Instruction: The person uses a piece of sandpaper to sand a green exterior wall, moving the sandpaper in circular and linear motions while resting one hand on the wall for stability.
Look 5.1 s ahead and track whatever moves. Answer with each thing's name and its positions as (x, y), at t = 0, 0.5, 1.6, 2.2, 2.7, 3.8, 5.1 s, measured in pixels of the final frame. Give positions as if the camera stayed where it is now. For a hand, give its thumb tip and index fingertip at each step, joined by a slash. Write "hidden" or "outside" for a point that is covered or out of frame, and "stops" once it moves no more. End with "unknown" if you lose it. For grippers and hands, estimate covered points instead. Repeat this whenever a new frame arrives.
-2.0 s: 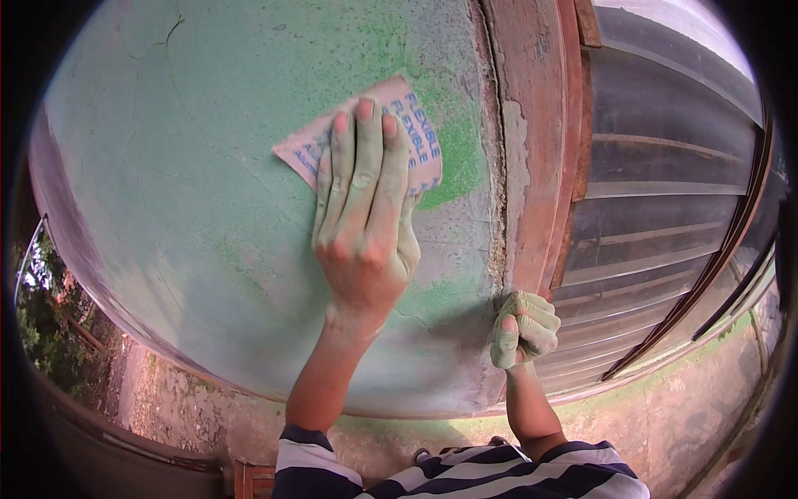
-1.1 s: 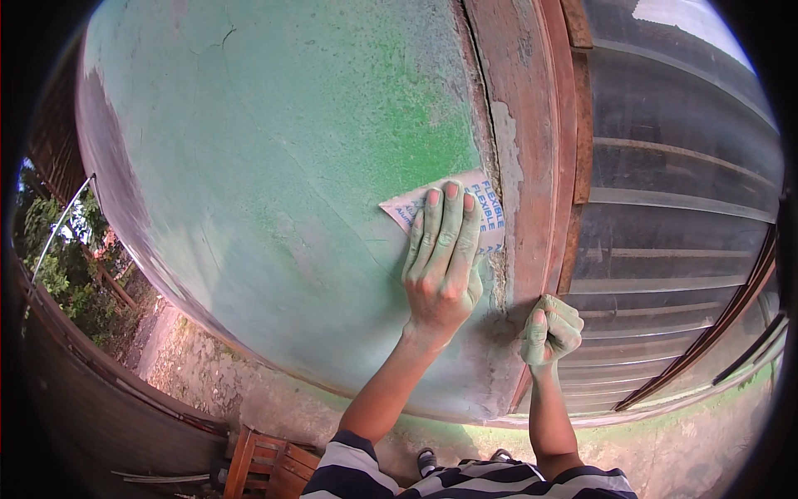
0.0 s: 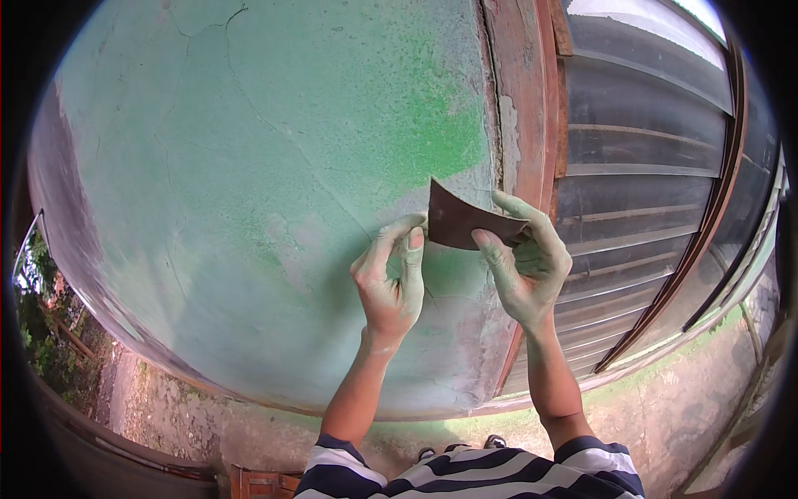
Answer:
sandpaper sheet with blue print: (469, 222) (446, 152) (458, 186) (453, 206) (447, 171) (444, 119) (418, 71)
left hand: (408, 234)/(415, 238) (346, 277)/(327, 241) (339, 291)/(336, 262) (340, 297)/(341, 267) (329, 75)/(343, 23) (345, 57)/(375, 14) (330, 39)/(366, 1)
right hand: (485, 231)/(506, 187) (452, 190)/(436, 128) (443, 205)/(456, 155) (436, 218)/(452, 175) (432, 195)/(445, 142) (427, 161)/(440, 105) (396, 131)/(406, 72)

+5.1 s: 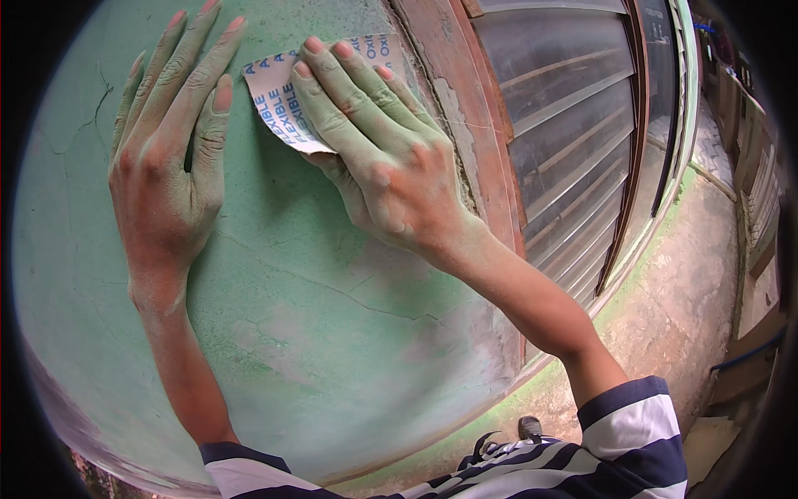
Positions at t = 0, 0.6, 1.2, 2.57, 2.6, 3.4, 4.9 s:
sandpaper sheet with blue print: (328, 90) (403, 214) (397, 203) (391, 162) (371, 128) (362, 261) (376, 179)
left hand: (215, 88)/(244, 27) (212, 101)/(235, 42) (206, 109)/(229, 51) (203, 109)/(229, 51) (202, 110)/(228, 51) (189, 111)/(202, 46) (208, 199)/(199, 132)
right hand: (328, 169)/(314, 96) (394, 233)/(381, 176) (401, 229)/(385, 174) (390, 204)/(377, 139) (380, 185)/(360, 118) (367, 271)/(335, 232) (373, 201)/(360, 144)

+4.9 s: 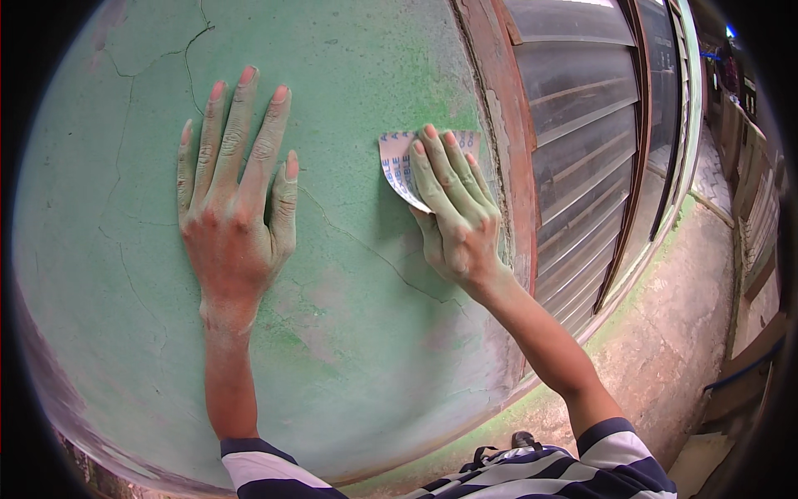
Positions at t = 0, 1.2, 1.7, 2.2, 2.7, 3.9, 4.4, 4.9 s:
sandpaper sheet with blue print: (428, 167) (441, 84) (452, 128) (445, 181) (425, 216) (404, 97) (440, 106) (411, 193)
right hand: (421, 187)/(419, 135) (429, 131)/(436, 75) (435, 170)/(439, 116) (435, 197)/(436, 146) (423, 227)/(409, 178) (399, 157)/(395, 92) (420, 160)/(428, 98) (406, 216)/(399, 161)

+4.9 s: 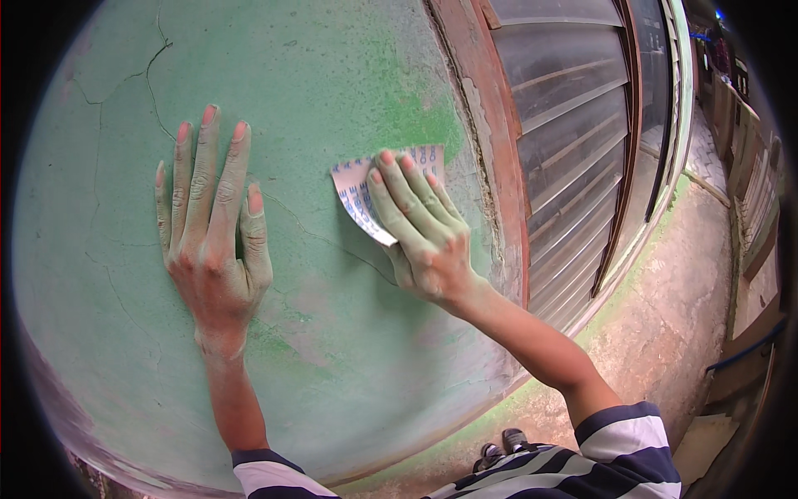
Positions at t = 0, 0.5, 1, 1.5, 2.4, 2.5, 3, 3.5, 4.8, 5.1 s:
sandpaper sheet with blue print: (389, 190) (410, 210) (414, 172) (405, 126) (388, 49) (410, 188) (435, 202) (439, 210) (415, 36) (420, 69)
left hand: (245, 188)/(247, 129) (243, 185)/(246, 128) (217, 233)/(218, 177) (208, 258)/(207, 206) (218, 288)/(219, 241) (215, 289)/(217, 242) (219, 289)/(218, 242) (223, 292)/(218, 242) stops
right hand: (386, 214)/(373, 157) (404, 224)/(389, 173) (405, 182)/(402, 132) (390, 137)/(388, 82) (388, 99)/(387, 37) (405, 200)/(400, 149) (431, 218)/(431, 166) (436, 230)/(435, 178) (414, 81)/(425, 49) (420, 116)/(421, 63)

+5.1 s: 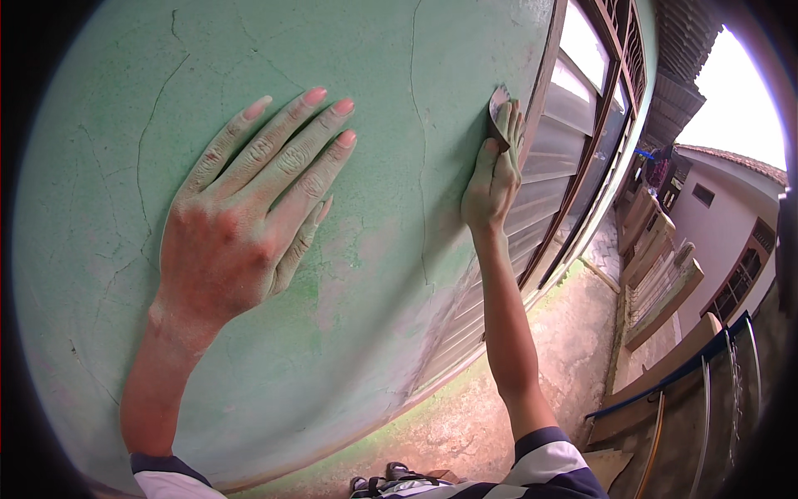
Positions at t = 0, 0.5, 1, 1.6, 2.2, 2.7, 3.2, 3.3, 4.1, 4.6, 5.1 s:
sandpaper sheet with blue print: (503, 119) (502, 126) (501, 129) (490, 131) (459, 199) (425, 256) (340, 298) (339, 298) (332, 243) (304, 284) (283, 273)
left hand: (303, 201)/(340, 138) (287, 195)/(331, 137) unknown
right hand: (489, 146)/(501, 114) (487, 157)/(506, 121) (488, 160)/(508, 129) (471, 161)/(492, 124) (445, 227)/(468, 191) (399, 282)/(425, 248) (347, 337)/(332, 308) (375, 330)/(345, 310) (477, 257)/(437, 265) (416, 163)/(391, 174) outside/(326, 59)

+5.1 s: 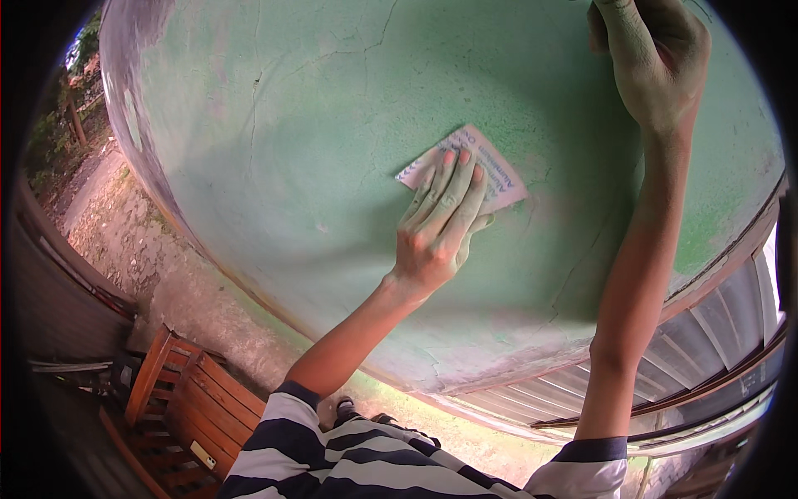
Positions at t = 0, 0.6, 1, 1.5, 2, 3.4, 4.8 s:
sandpaper sheet with blue print: (464, 175) (466, 116) (490, 110) (473, 182) (462, 229) (439, 278) (453, 222)
left hand: (483, 214)/(478, 175) (487, 175)/(484, 123) (509, 173)/(510, 121) (489, 223)/(493, 184) (472, 255)/(476, 225) (459, 294)/(455, 270) (466, 241)/(468, 208)
right hand: outside/(580, 3) outside/(594, 4) outside/(607, 28) (684, 14)/(639, 41) unknown

